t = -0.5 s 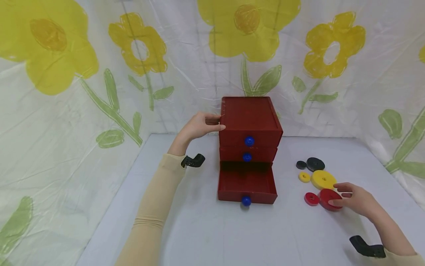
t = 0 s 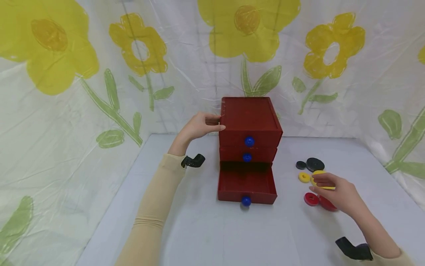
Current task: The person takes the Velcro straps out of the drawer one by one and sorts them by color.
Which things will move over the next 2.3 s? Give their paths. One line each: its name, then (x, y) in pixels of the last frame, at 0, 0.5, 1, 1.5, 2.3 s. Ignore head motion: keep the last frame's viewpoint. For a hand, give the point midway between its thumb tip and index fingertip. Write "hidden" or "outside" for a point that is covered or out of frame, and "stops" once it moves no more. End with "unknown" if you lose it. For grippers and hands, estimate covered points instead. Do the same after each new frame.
right hand: (309, 184) (276, 190) (256, 201) (247, 207) (245, 198)

